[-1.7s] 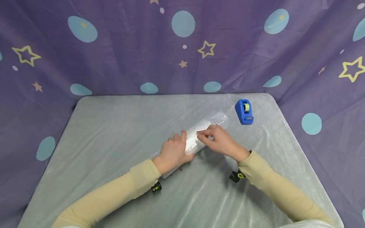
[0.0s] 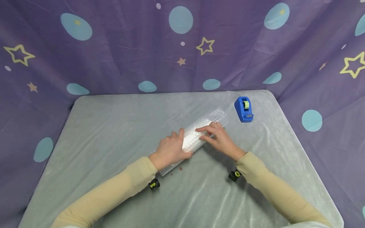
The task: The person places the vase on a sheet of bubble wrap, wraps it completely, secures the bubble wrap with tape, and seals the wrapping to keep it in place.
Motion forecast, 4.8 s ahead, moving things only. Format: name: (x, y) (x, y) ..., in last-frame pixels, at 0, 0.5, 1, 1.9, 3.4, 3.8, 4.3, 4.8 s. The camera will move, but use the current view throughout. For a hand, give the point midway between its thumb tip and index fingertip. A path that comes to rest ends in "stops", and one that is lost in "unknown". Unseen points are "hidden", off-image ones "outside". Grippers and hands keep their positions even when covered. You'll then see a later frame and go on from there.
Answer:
left hand: (183, 142) (182, 142) (184, 141) (178, 138) (175, 143) (174, 143) (174, 142) (179, 145)
right hand: (194, 135) (195, 137) (198, 138) (211, 140) (209, 146) stops

